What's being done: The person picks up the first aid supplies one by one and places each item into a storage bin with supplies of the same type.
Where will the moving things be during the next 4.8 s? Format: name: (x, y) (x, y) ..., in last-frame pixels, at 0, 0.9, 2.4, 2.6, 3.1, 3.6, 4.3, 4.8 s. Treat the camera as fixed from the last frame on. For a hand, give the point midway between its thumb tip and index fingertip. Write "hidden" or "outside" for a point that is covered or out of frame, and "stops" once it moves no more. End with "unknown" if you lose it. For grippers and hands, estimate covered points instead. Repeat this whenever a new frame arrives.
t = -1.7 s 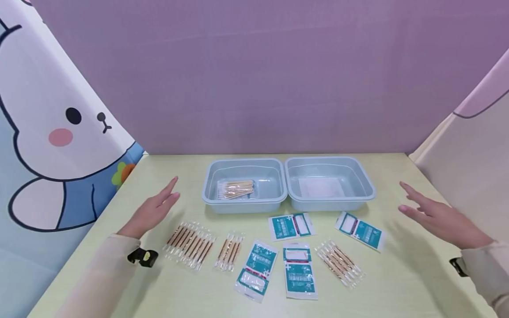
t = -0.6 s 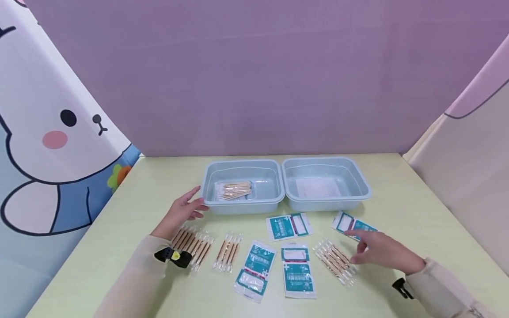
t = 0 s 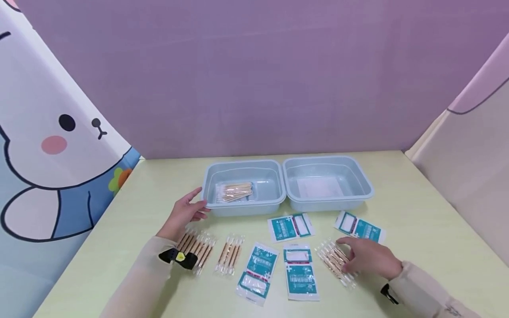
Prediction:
clear pack of brown cotton swabs: (336, 262) (334, 270) (274, 181) (262, 177) (244, 174) (242, 179) (238, 187) (238, 194)
right hand: (338, 258) (344, 270) (277, 180) (264, 176) (246, 174) (246, 176) (247, 183) (245, 173)

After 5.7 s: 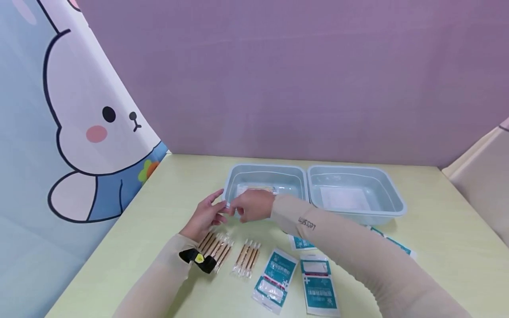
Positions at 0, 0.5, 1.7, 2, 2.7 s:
right hand: (234, 220) (237, 242) (248, 258) (249, 258) (248, 249)

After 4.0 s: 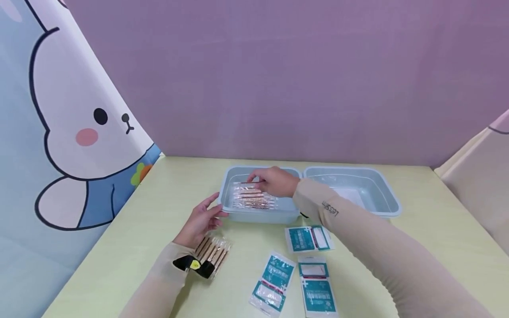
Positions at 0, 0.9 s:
clear pack of brown cotton swabs: (251, 191) (257, 168)
right hand: (248, 186) (259, 163)

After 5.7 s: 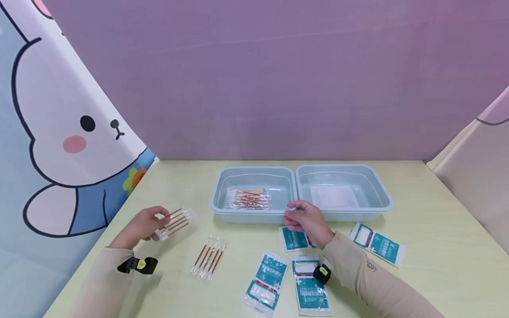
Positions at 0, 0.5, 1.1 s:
clear pack of brown cotton swabs: (174, 223) (184, 183) (227, 168)
left hand: (168, 220) (178, 180) (219, 165)

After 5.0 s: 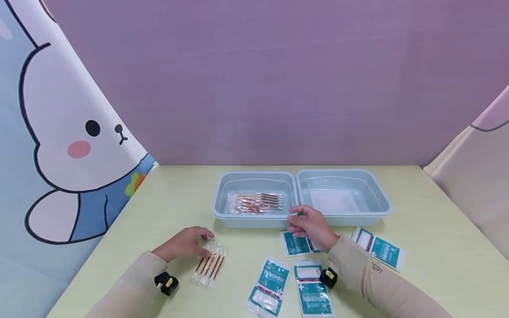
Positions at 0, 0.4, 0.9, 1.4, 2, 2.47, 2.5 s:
clear pack of brown cotton swabs: (209, 264) (210, 265) (212, 260) (208, 255) (214, 221) (227, 176) (227, 173)
left hand: (210, 248) (211, 251) (208, 248) (206, 242) (207, 204) (211, 167) (211, 165)

